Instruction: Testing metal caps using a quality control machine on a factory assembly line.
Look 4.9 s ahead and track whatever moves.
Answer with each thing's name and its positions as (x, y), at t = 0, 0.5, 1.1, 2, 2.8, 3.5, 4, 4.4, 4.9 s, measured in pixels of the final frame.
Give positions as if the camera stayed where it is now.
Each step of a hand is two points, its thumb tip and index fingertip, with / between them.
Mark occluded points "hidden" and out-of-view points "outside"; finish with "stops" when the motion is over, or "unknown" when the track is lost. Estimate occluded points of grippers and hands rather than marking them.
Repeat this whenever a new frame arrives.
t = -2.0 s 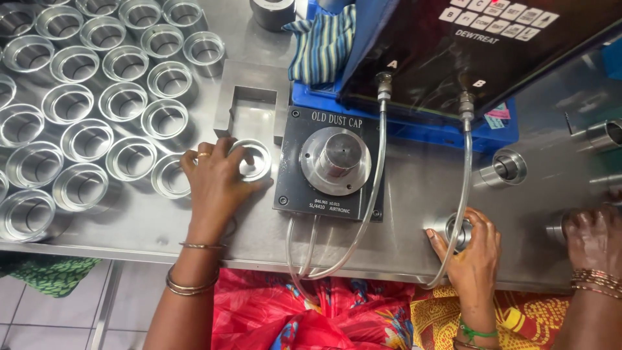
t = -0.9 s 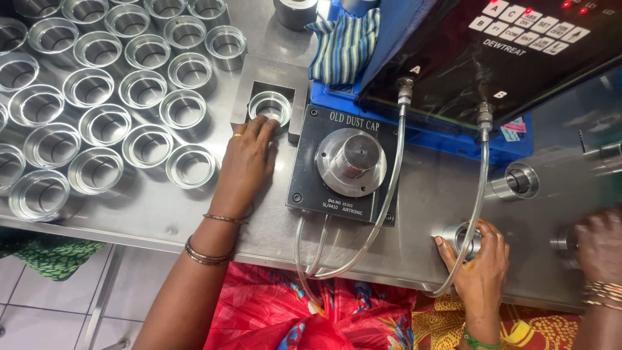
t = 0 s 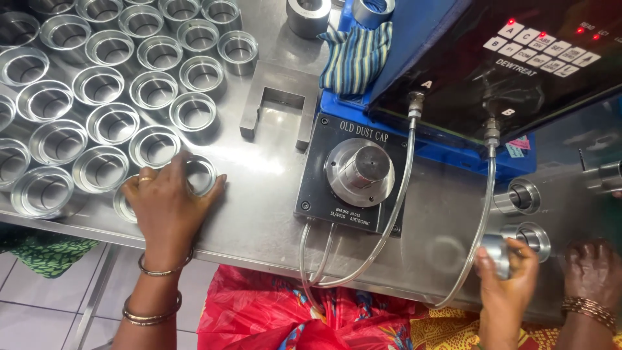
shiny metal cap: (194, 176) (203, 167) (205, 164) (197, 170) (190, 171) stops
shiny metal cap: (496, 256) (377, 163) (365, 152) (365, 161) (373, 162) (281, 112) (269, 145) (274, 116) (275, 113)
shiny metal cap: (528, 242) (528, 242) (528, 242) (528, 242) (501, 258) (496, 259) (478, 259) (476, 262) (469, 265)
left hand: (224, 177)/(186, 155) (233, 165)/(194, 150) (231, 163)/(193, 149) (230, 162)/(203, 150) (391, 204)/(394, 137) (319, 139)/(286, 111) (282, 173)/(274, 146) (275, 143)/(269, 119) (298, 151)/(276, 128)
right hand: (474, 252)/(506, 239) (550, 207)/(540, 189) (522, 223)/(497, 201) (503, 208)/(518, 198) (442, 243)/(469, 234) stops

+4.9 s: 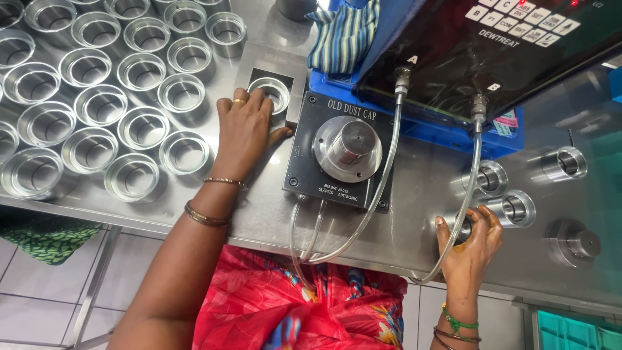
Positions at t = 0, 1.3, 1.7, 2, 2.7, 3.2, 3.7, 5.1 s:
shiny metal cap: (185, 153) (185, 153) (185, 153) (185, 153) (185, 153) (189, 150) (144, 130) (83, 111)
shiny metal cap: (131, 178) (131, 178) (131, 178) (131, 178) (131, 178) (126, 175) (92, 166) (43, 151)
shiny metal cap: (268, 96) (230, 165) (230, 165) (230, 165) (230, 165) (231, 163) (187, 126) (121, 90)
shiny metal cap: (181, 93) (181, 93) (181, 93) (181, 93) (181, 93) (181, 95) (137, 84) (91, 60)
shiny metal cap: (143, 128) (143, 131) (139, 132) (130, 120) (53, 99) (45, 86) stops
shiny metal cap: (89, 150) (77, 152) hidden hidden hidden outside stops
shiny metal cap: (32, 173) (32, 173) (32, 173) (11, 172) outside outside stops
shiny metal cap: (189, 56) (189, 56) (189, 56) (189, 56) (189, 56) (189, 56) (189, 56) (173, 66)
left hand: (292, 133)/(270, 110) (158, 111)/(133, 89) (143, 132)/(120, 88) (131, 124)/(104, 81) (58, 97)/(36, 70) (227, 149)/(207, 114) (171, 127)/(155, 107) (202, 81)/(165, 72)

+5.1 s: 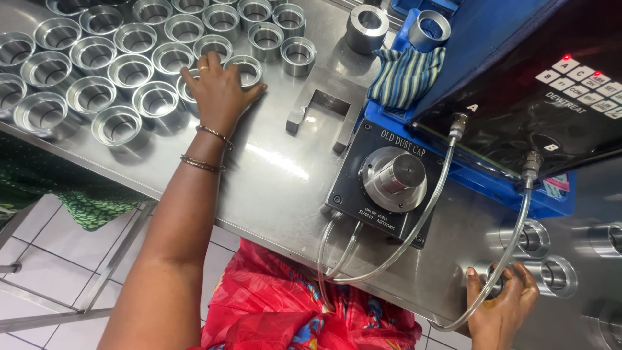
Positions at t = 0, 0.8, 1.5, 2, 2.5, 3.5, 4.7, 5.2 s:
shiny metal cap: (488, 280) (493, 281) (505, 287) (603, 265) (448, 170) (452, 172) (368, 100) (335, 135)
shiny metal cap: (526, 238) (526, 238) (526, 238) (526, 238) (526, 238) (534, 235) (515, 251) (515, 253)
shiny metal cap: (243, 72) (238, 64) (252, 60) stops
left hand: (264, 89)/(234, 75) (295, 90)/(285, 59) (318, 66)/(306, 63) (392, 107)/(397, 122) (384, 105)/(397, 122) (405, 198)/(422, 128) (374, 125)/(353, 94) (334, 166)/(330, 145)
right hand: (469, 274)/(495, 272) (470, 275)/(497, 271) (475, 276)/(523, 275) (539, 254)/(612, 253) (391, 179)/(436, 141) (496, 250)/(532, 243) (494, 247)/(521, 252) (484, 250)/(525, 252)

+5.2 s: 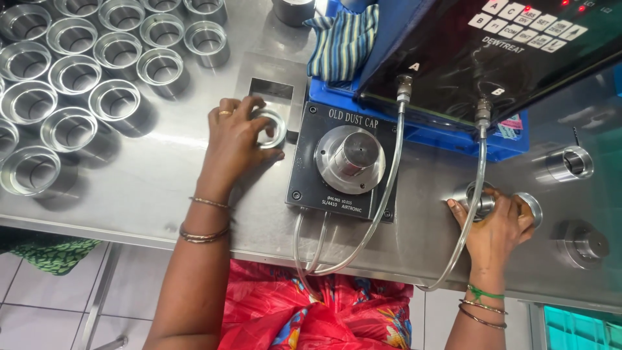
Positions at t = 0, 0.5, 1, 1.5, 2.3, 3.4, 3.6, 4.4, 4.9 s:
shiny metal cap: (264, 128) (271, 103) (270, 107) (275, 109) (117, 147) stops
shiny metal cap: (476, 200) (508, 183) (357, 145) (361, 144) (358, 148) (268, 117) (266, 155) (285, 113) (285, 123)
shiny metal cap: (525, 211) (525, 211) (525, 211) (512, 203) (490, 216) (494, 218) (494, 217) (394, 158) (366, 137)
left hand: (280, 158)/(270, 138) (285, 130)/(272, 115) (290, 139)/(270, 123) (297, 143)/(273, 125) (376, 196)/(352, 141) (294, 145)/(264, 111) (282, 184)/(265, 157) (294, 140)/(283, 112) (295, 148)/(277, 138)
right hand: (446, 205)/(483, 197) (484, 186)/(527, 181) (333, 171)/(371, 132) (484, 200)/(509, 195) (464, 222)/(489, 216) (468, 216)/(512, 207) (468, 216)/(512, 206) (373, 174)/(423, 128) (349, 160)/(392, 110)

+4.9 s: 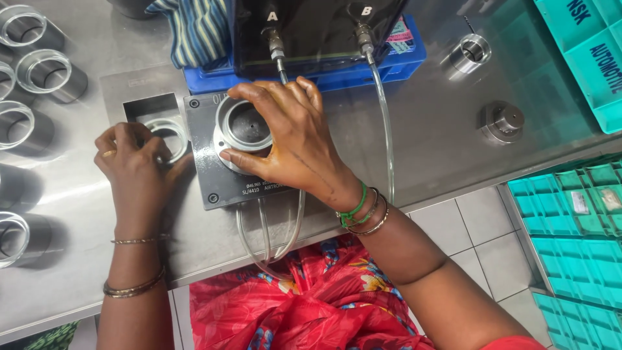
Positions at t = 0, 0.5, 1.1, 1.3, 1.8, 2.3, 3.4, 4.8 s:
shiny metal cap: (8, 238) (10, 243) outside stops
shiny metal cap: (163, 141) (109, 207) outside stops
shiny metal cap: (246, 122) (253, 132) (253, 132) (254, 135) (258, 140) (138, 138) (150, 196) (47, 236)
shiny metal cap: (469, 53) (468, 57) (469, 56) (455, 90) (424, 162) (440, 158) (251, 136) (177, 135)
left hand: (191, 161)/(165, 159) (150, 223)/(107, 220) (153, 167)/(118, 149) (286, 168)/(235, 112) (284, 168)/(252, 110) (189, 156)/(131, 137) (187, 203)/(155, 193) (222, 160)/(169, 128)
right hand: (223, 159)/(237, 89) (442, 64)/(458, 48) (444, 83)/(472, 61) (433, 102)/(457, 90) (400, 172)/(429, 153) (414, 161)/(446, 138) (348, 121)/(377, 88) (382, 168)/(391, 155)

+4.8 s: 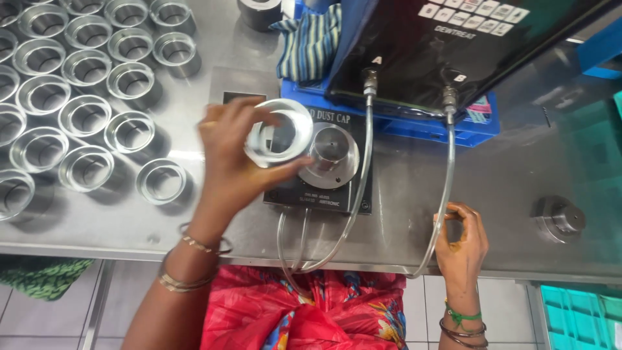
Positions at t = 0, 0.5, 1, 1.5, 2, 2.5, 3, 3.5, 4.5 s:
shiny metal cap: (161, 181) (135, 181) (85, 161) (91, 163) stops
shiny metal cap: (280, 131) (198, 177) (146, 151) stops
blue striped cloth: (308, 45) (308, 45) (308, 45) (312, 35) (285, 135) (305, 78) (353, 138) (236, 138) (307, 55)
left hand: (308, 164)/(277, 124) (222, 186)/(191, 183) (177, 154)/(139, 140) (305, 62)/(305, 38) (303, 189)/(297, 159) (302, 109)/(303, 87) (367, 188)/(367, 160) (248, 161)/(242, 144) (303, 97)/(309, 82)
right hand: (435, 216)/(448, 207) (429, 219)/(440, 209) (428, 217)/(442, 207) (433, 214)/(443, 206) (429, 213)/(439, 207) (428, 211)/(438, 207) stops

